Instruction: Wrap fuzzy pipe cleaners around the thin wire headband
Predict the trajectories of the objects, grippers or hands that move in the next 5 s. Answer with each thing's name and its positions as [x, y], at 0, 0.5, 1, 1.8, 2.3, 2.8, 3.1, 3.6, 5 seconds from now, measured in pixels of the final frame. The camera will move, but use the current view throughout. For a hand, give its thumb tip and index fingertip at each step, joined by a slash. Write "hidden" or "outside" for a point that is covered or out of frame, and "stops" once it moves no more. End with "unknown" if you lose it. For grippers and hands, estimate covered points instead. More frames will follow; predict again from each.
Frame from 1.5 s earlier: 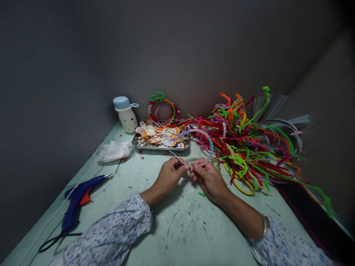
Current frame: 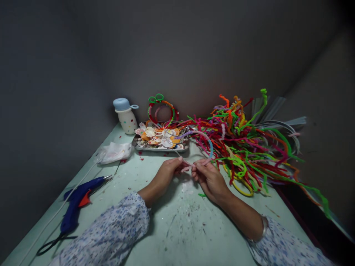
wire headband wrapped in pastel pipe cleaners: [211, 147] [205, 149] stops
left hand: [183, 158]/[189, 169] [187, 168]/[190, 165] stops

